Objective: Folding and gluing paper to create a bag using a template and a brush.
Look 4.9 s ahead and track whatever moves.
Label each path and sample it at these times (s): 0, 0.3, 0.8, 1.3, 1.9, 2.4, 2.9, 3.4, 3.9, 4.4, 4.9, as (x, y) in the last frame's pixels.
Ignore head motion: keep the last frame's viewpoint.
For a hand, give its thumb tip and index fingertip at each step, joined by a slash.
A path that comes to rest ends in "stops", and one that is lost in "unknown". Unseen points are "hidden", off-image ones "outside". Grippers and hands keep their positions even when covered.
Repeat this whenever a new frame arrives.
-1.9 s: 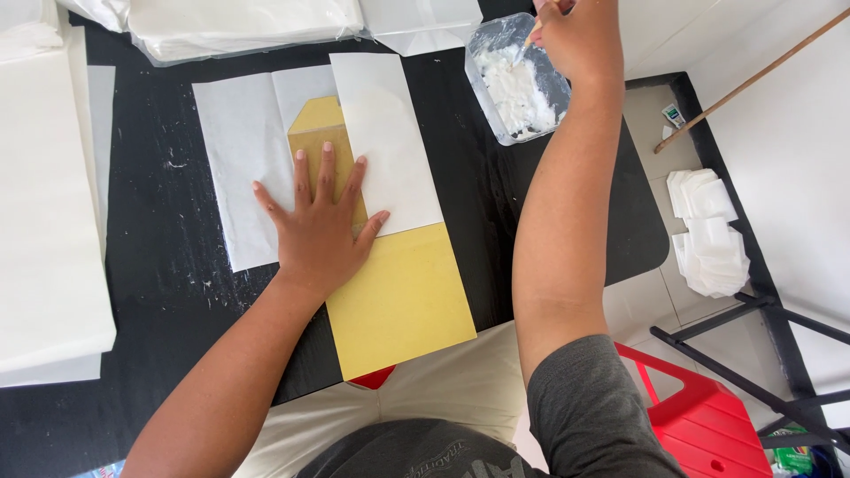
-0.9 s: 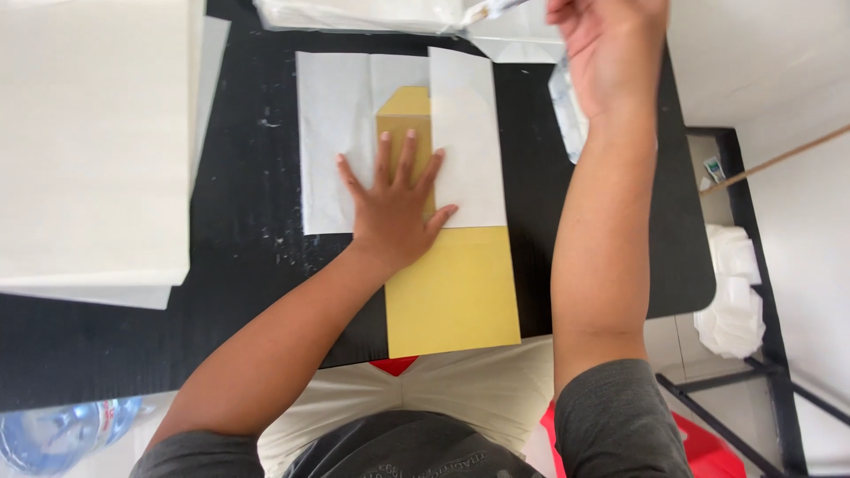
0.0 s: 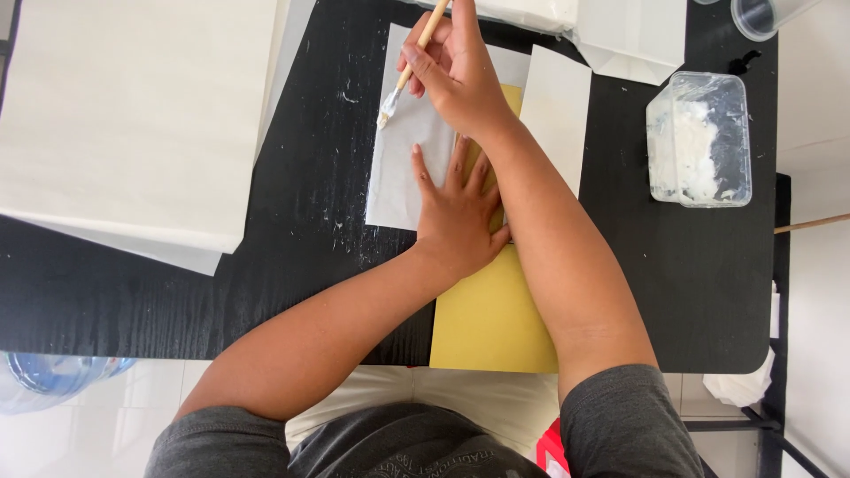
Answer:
wooden-handled glue brush: (428, 32) (442, 24) (445, 24) (444, 29) (444, 29) (449, 36) (449, 32) (449, 34) (459, 12) (462, 17) (453, 38)
right hand: (405, 47)/outside (423, 32)/outside (426, 32)/(436, 0) (422, 39)/outside (423, 37)/(432, 17) (425, 50)/(436, 20) (429, 44)/(438, 14) (429, 37)/(442, 14) (429, 27)/(435, 12) (428, 33)/(436, 7) (426, 56)/(435, 23)

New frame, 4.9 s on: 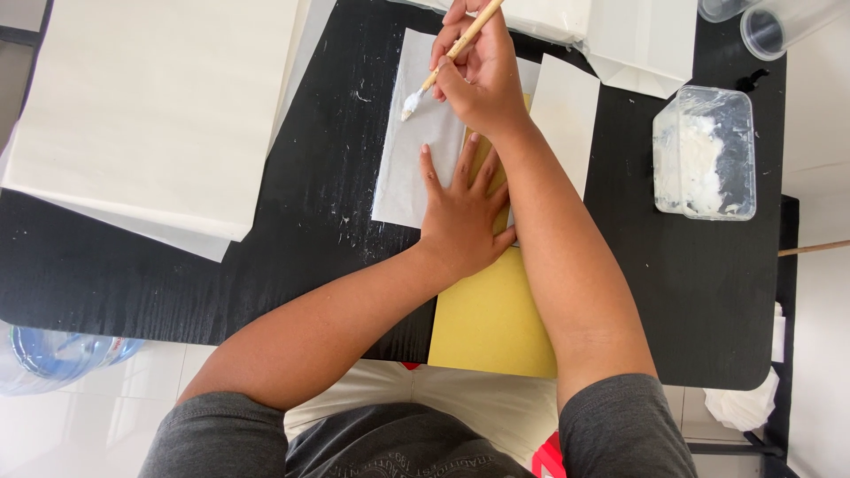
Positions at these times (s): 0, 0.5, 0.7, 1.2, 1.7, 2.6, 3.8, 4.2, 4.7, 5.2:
wooden-handled glue brush: (465, 40) (479, 23) (473, 20) (464, 22) (460, 14) (526, 9) (522, 12) outside outside (823, 149)
right hand: (438, 56)/(448, 25) (454, 30)/(466, 22) (447, 31)/(452, 16) (447, 16)/(461, 22) (446, 13)/(452, 4) (459, 16)/(457, 12) (443, 21)/(439, 22) outside (825, 145)/(817, 124) (811, 148)/(792, 148)

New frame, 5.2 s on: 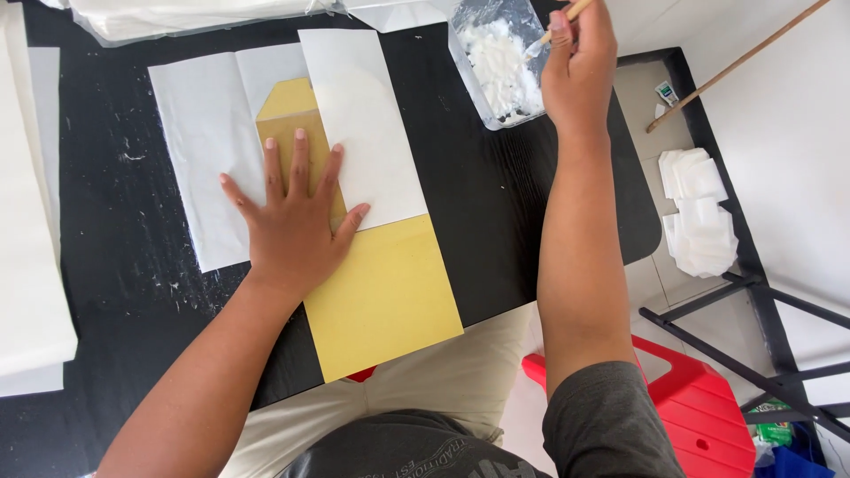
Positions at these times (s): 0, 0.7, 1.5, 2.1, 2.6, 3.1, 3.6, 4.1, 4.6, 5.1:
wooden-handled glue brush: (574, 11) (667, 9) (171, 36) (128, 32) (132, 34) (142, 28) (135, 35) (148, 34) (145, 37) (127, 46)
right hand: (561, 16)/(554, 21) (640, 1)/outside (177, 2)/(192, 35) (113, 42)/(125, 44) (114, 39)/(122, 39) (127, 28)/(133, 29) (136, 23)/(139, 18) (130, 49)/(136, 47) (116, 38)/(145, 47) (128, 28)/(139, 40)

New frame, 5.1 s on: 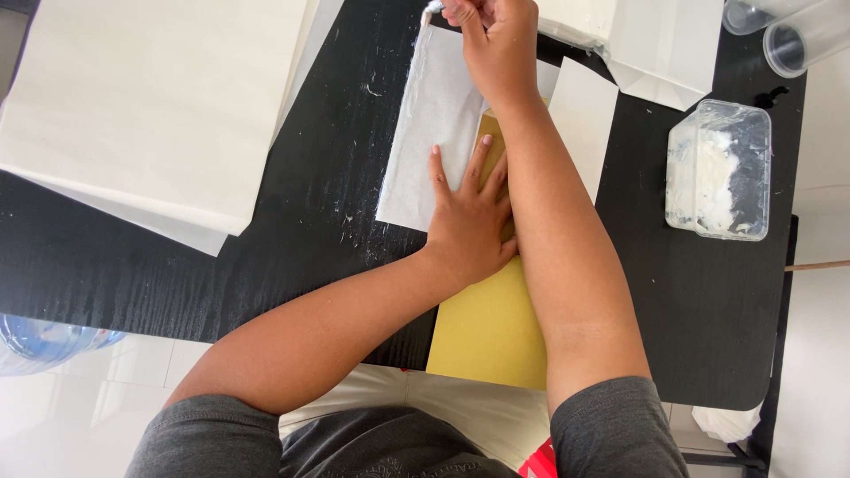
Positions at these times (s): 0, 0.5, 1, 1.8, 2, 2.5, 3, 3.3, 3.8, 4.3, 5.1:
wooden-handled glue brush: (440, 5) (464, 3) (475, 9) (512, 20) (463, 54) (455, 32) (396, 61) (336, 97) (665, 85) (788, 216) (745, 130)
left hand: (529, 234)/(529, 169) (528, 234)/(528, 170) (531, 232)/(529, 172) (529, 234)/(529, 171) (526, 232)/(528, 170) (533, 233)/(533, 172) (525, 235)/(520, 174) (503, 227)/(495, 225) (537, 233)/(540, 170) stops
right hand: outside/(450, 4) outside/(451, 8) (449, 7)/(461, 13) (443, 25)/(447, 37) (425, 50)/(436, 62) (418, 48)/(430, 54) (379, 128)/(395, 122) (339, 193)/(343, 176) outside (836, 127)/outside (721, 131)/(766, 115)

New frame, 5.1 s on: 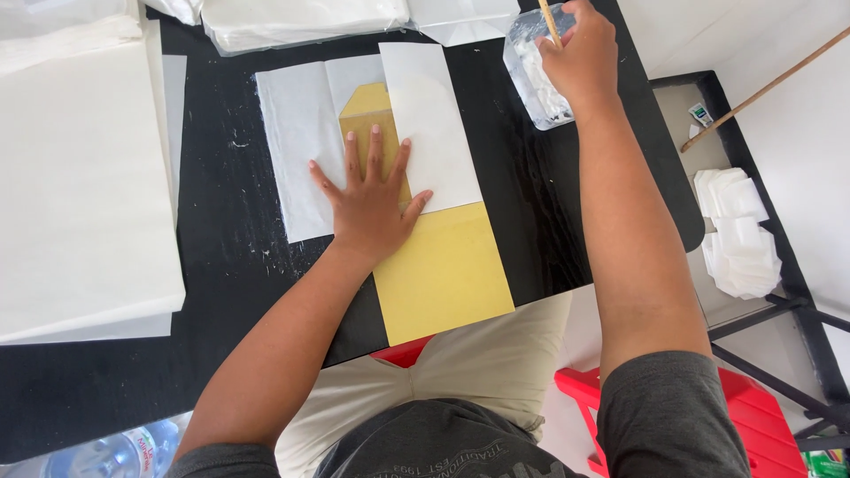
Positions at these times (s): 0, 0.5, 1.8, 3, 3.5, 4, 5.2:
wooden-handled glue brush: (551, 27) (561, 50) stops
left hand: (429, 192)/(407, 140) (427, 189)/(402, 136) (311, 67)/(298, 66) (294, 97)/(244, 76) (301, 192)/(282, 155) (350, 202)/(348, 189) (351, 190)/(347, 177)
right hand: (537, 37)/(562, 7) (420, 97)/(415, 60) (400, 116)/(396, 73) (400, 116)/(397, 73) (401, 113)/(399, 72) (403, 113)/(398, 71) (410, 110)/(398, 71)

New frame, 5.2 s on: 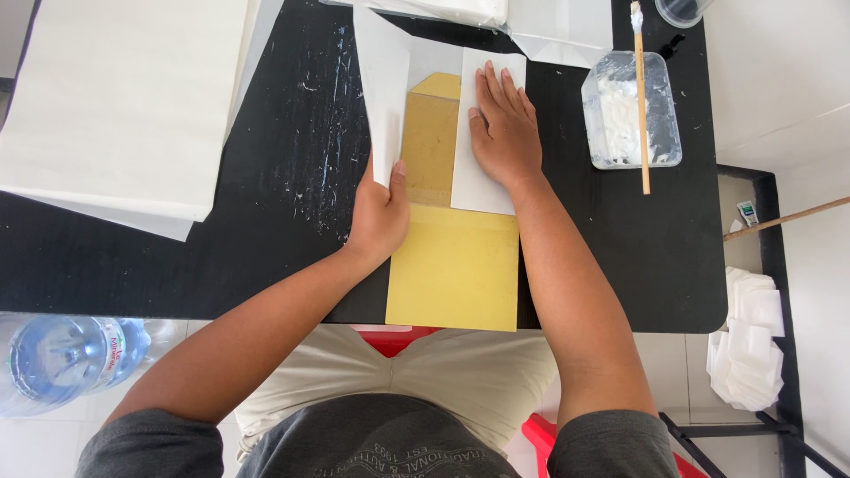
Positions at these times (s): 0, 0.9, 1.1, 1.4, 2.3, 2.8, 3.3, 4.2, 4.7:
white paper sheet: (441, 117) (459, 122) (463, 120) (465, 127) stops
left hand: (398, 165)/(398, 153) (394, 156)/(376, 107) (406, 170)/(385, 109) (423, 192)/(436, 127) (453, 97)/(465, 79) (459, 41)/(438, 48) (462, 36)/(455, 43) (458, 52)/(457, 45) (471, 114)/(474, 72)
right hand: (477, 111)/(478, 71) (496, 124)/(484, 69) (496, 124)/(483, 69) (497, 123)/(483, 71) (453, 120)/(489, 66) (440, 133)/(489, 66) (441, 131)/(491, 64) (442, 134)/(490, 69) (468, 112)/(490, 67)

